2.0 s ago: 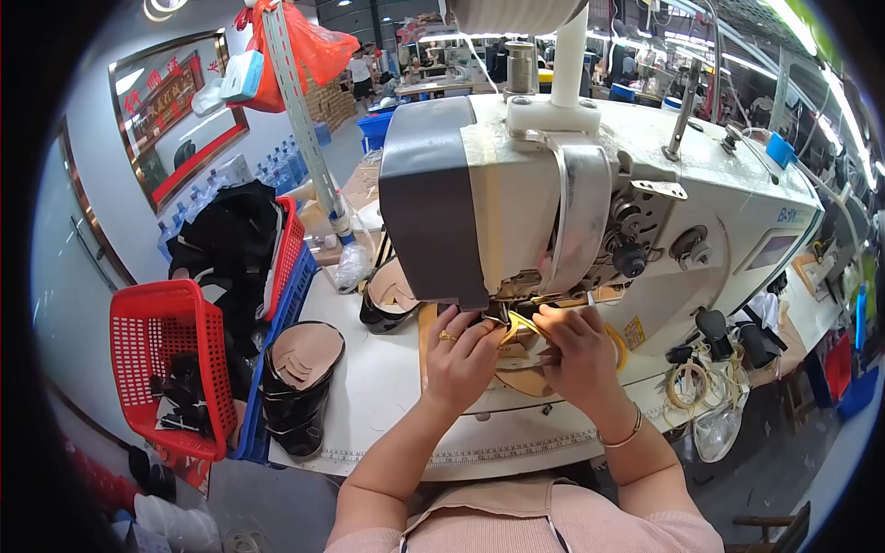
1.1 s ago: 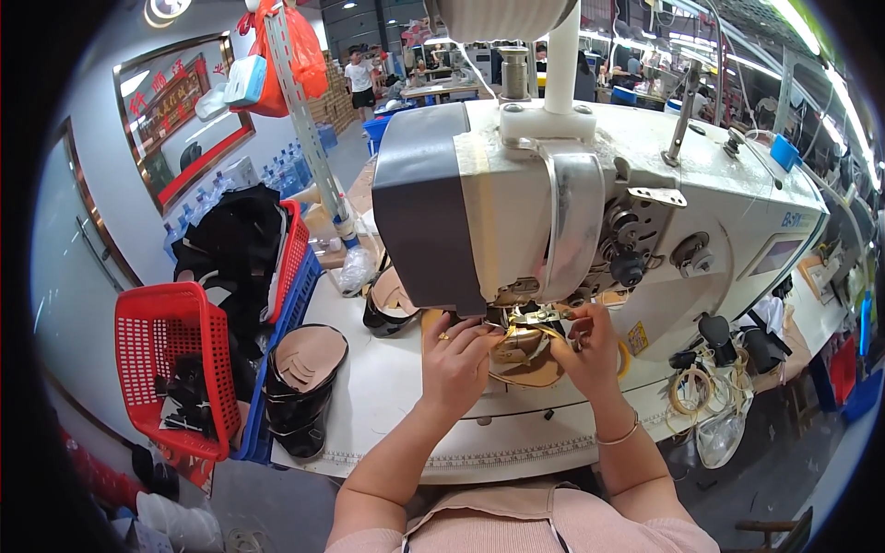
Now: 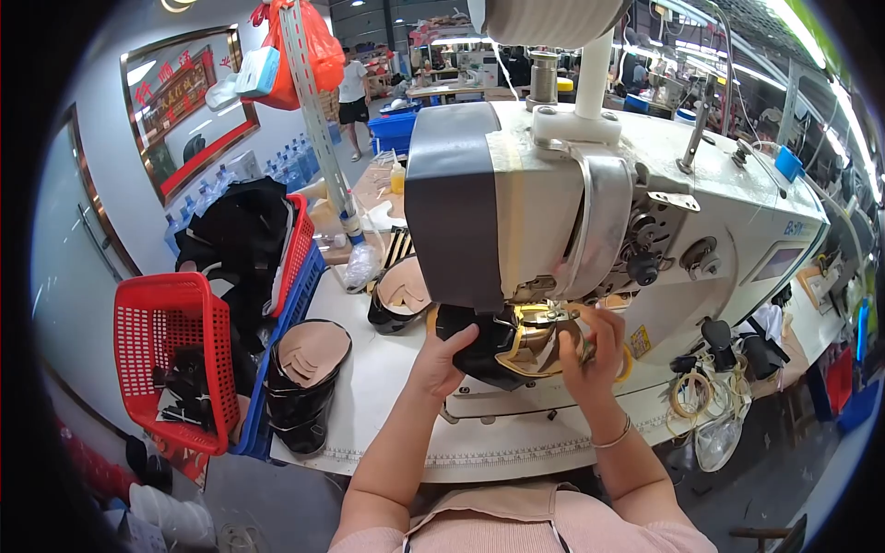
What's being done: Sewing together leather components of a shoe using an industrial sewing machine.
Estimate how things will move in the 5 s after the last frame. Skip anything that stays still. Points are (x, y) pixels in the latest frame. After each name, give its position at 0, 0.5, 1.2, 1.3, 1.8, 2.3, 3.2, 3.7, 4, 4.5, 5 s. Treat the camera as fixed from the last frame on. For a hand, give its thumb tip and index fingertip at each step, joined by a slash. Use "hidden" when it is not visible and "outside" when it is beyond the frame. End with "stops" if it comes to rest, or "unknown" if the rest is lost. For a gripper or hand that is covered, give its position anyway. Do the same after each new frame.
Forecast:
black patent shoe upper with beige lining: (503, 348) (489, 349) (495, 348) (499, 348) (503, 348) (505, 351) (497, 348) (511, 340) (515, 345) (524, 352) (525, 356)
small dark hand tool: (586, 351) (541, 379) (556, 375) (565, 378) (580, 362) (583, 339) hidden hidden hidden (573, 361) (591, 343)
left hand: (476, 328)/(470, 302) (467, 333)/(467, 311) (471, 335)/(458, 312) (474, 337)/(470, 320) (481, 350)/(475, 327) (494, 364)/(475, 337) (503, 358)/(487, 335) (482, 328)/(482, 313) (495, 333)/(491, 321) (514, 339)/(496, 311) (492, 324)/(487, 309)
right hand: (572, 333)/(583, 316) (519, 367)/(523, 343) (540, 375)/(546, 345) (562, 366)/(551, 342) (580, 343)/(571, 329) (581, 329)/(576, 318) (561, 341)/(546, 325) (552, 362)/(539, 345) (538, 378)/(539, 359) (544, 360)/(556, 364) (569, 325)/(585, 312)

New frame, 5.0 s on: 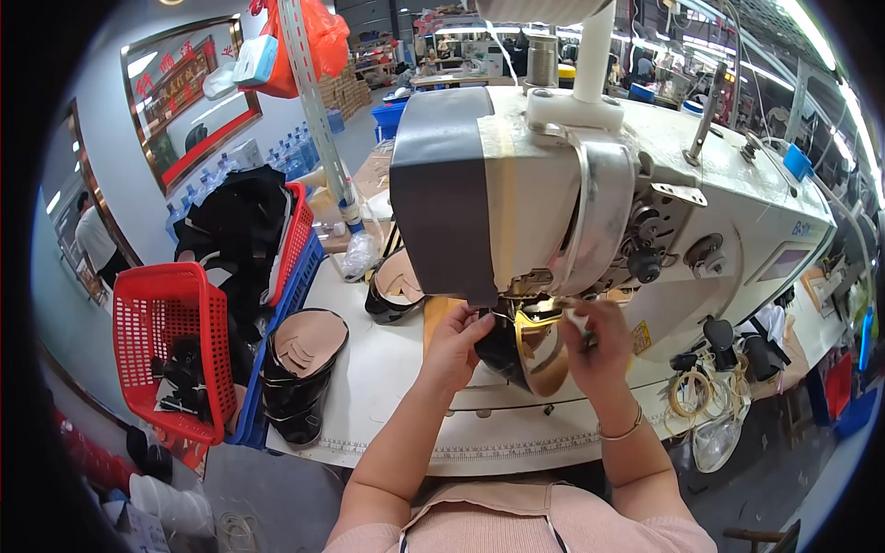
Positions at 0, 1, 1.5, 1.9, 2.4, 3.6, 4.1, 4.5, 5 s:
black patent shoe upper with beige lining: (523, 351) (509, 348) (508, 348) (505, 346) (503, 343) (556, 369) (366, 248) (400, 276) (400, 276)
black patent shoe upper with beige lining: (307, 343) (307, 343) (307, 343) (307, 343) (307, 343) (307, 343) (307, 343) (307, 343) (338, 307)
small dark hand tool: (589, 339) (566, 366) (555, 378) (549, 361) (546, 377) (611, 345) (607, 418) (562, 416) (547, 417)
left hand: (490, 318)/(485, 302) (505, 352)/(496, 327) (508, 344)/(497, 326) (503, 325)/(495, 307) (501, 344)/(493, 328) (546, 377)/(542, 380) (358, 270)/(361, 260) (361, 292)/(358, 287) (300, 306)/(300, 299)
right hand: (568, 320)/(584, 307) (538, 363)/(537, 348) (527, 382)/(535, 380) (522, 360)/(529, 357) (520, 371)/(533, 371) (618, 303)/(616, 298) (606, 387)/(604, 382) (568, 420)/(562, 412) (544, 415)/(539, 406)

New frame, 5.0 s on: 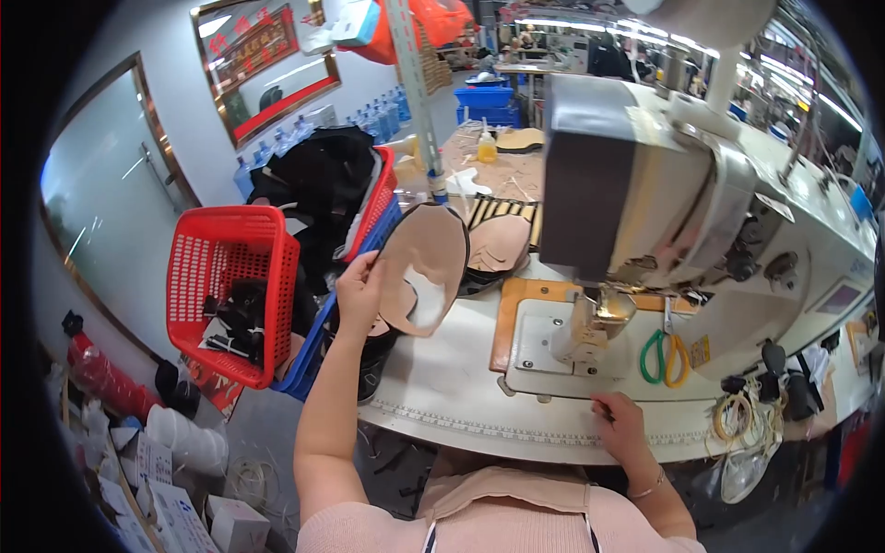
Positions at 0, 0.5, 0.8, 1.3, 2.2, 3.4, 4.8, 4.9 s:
black patent shoe upper with beige lining: (420, 270) (568, 421) (579, 416) (584, 332) (591, 348) (589, 350) (603, 361) (603, 361)
small dark hand tool: (603, 411) hidden hidden hidden (624, 316) (622, 331) hidden hidden
left hand: (380, 263)/(382, 257) (554, 372)/(564, 352) (584, 375)/(602, 357) (591, 308)/(592, 307) (574, 303)/(568, 319) (573, 308)/(570, 318) (586, 348)/(587, 335) (584, 347)/(584, 334)
right hand: (600, 408)/(598, 398) (559, 420)/(559, 398) (605, 400)/(600, 386) (628, 283)/(632, 264) (621, 306)/(624, 299) (614, 316)/(614, 299) (622, 341)/(624, 338) (625, 340)/(627, 338)

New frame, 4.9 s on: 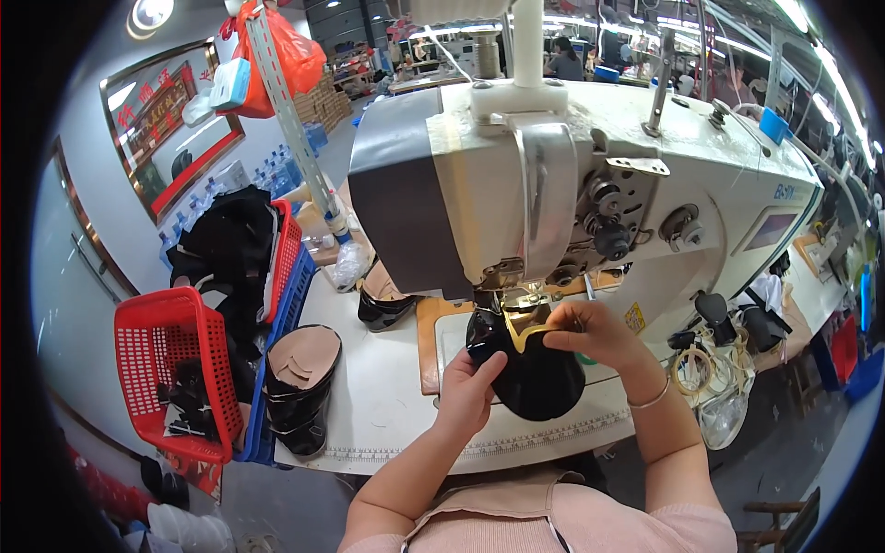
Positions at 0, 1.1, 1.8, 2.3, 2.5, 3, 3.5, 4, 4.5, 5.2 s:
black patent shoe upper with beige lining: (530, 365) (527, 351) (526, 346) (515, 347) (511, 348) (500, 348) (504, 346) (508, 340) (512, 337) (515, 346)
small dark hand tool: hidden hidden hidden (566, 323) (563, 330) (565, 345) (565, 312) (561, 340) (554, 342) (561, 352)
left hand: (503, 357)/(502, 344) (498, 322)/(492, 313) (501, 325)/(490, 308) (495, 321)/(490, 306) (492, 336)/(489, 314) (496, 359)/(484, 332) (494, 355)/(484, 329) (495, 345)/(471, 318) (506, 349)/(506, 327) (485, 336)/(493, 324)
right hand: (545, 341)/(548, 337) (542, 316)/(551, 311) (541, 312)/(559, 311) (541, 320)/(544, 308) (542, 323)/(546, 311) (545, 330)/(548, 319) (564, 302)/(559, 296) (573, 329)/(547, 307) (564, 331)/(547, 311) (543, 349)/(568, 298)

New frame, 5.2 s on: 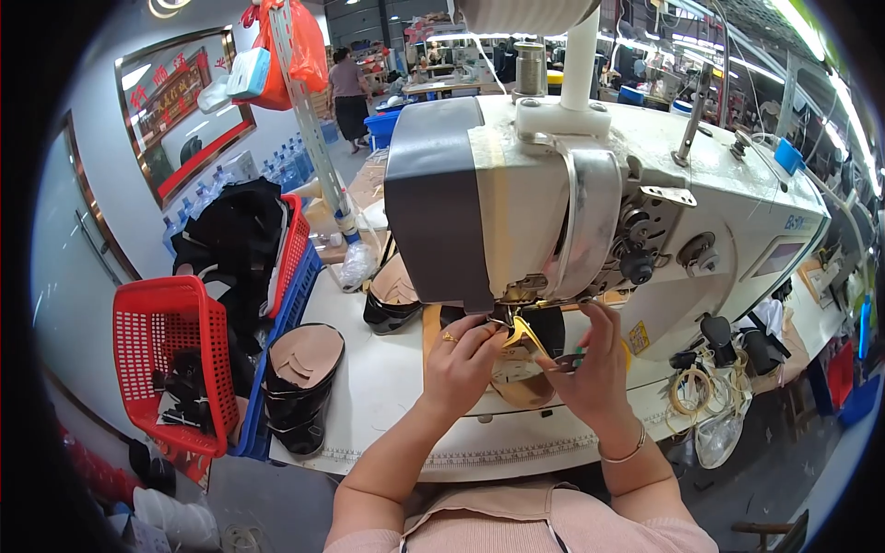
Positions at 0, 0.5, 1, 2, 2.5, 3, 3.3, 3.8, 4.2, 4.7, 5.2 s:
black patent shoe upper with beige lining: (520, 357) (520, 356) (522, 354) (494, 345) (480, 345) (488, 344) (492, 345) (503, 354) (499, 352) (493, 354) (491, 342)
small dark hand tool: (566, 365) (559, 368) (573, 369) (586, 352) (537, 377) (561, 383) (555, 394) (568, 369) (589, 329) hidden hidden
left hand: (490, 346)/(500, 334) (485, 345)/(502, 332) (488, 343)/(498, 332) (468, 344)/(470, 320) (478, 346)/(465, 315) (484, 340)/(471, 321) (489, 342)/(482, 327) (469, 356)/(471, 334) (481, 360)/(473, 336) (508, 364)/(497, 348) (492, 350)/(479, 326)
right hand: (548, 361)/(576, 312) (549, 367)/(566, 330) (555, 353)/(561, 334) (568, 338)/(572, 324) (515, 365)/(521, 339) (535, 365)/(550, 351) (553, 355)/(548, 371) (567, 326)/(570, 336) (570, 320)/(573, 318) (566, 341)/(534, 319) (563, 340)/(536, 320)

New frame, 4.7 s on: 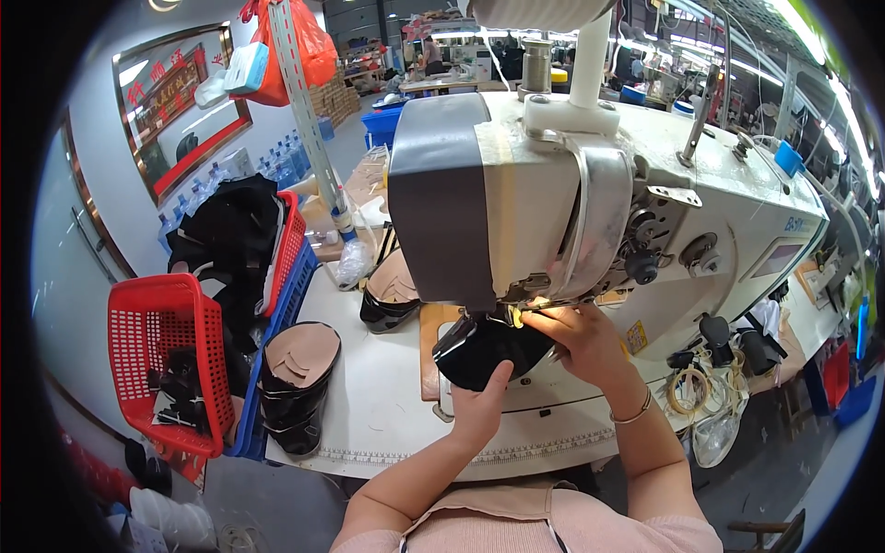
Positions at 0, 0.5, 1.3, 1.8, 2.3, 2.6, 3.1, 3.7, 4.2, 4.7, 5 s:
black patent shoe upper with beige lining: (491, 353) (489, 340) (517, 341) (515, 351) (523, 350) (512, 357) (506, 352) (502, 348) (499, 349) stops
small dark hand tool: hidden hidden (571, 353) (554, 368) (591, 339) (561, 379) (546, 383) (543, 372) (550, 379) (543, 356) (546, 372)
left hand: (507, 362)/(495, 347) (491, 348)/(477, 323) (490, 326)/(480, 309) (498, 331)/(482, 307) (502, 343)/(489, 323) (495, 347)/(489, 332) (497, 337)/(486, 317) (503, 351)/(491, 332) (510, 379)/(498, 350) (501, 349)/(491, 324) (499, 347)/(492, 324)
right hand: (564, 339)/(532, 317) (561, 338)/(535, 319) (545, 356)/(556, 336) (530, 368)/(546, 367) (564, 325)/(576, 314) (541, 363)/(549, 362) (521, 380)/(533, 377) (519, 366)/(531, 365) (521, 375)/(525, 371) (516, 353)/(518, 355) (519, 367)/(523, 366)

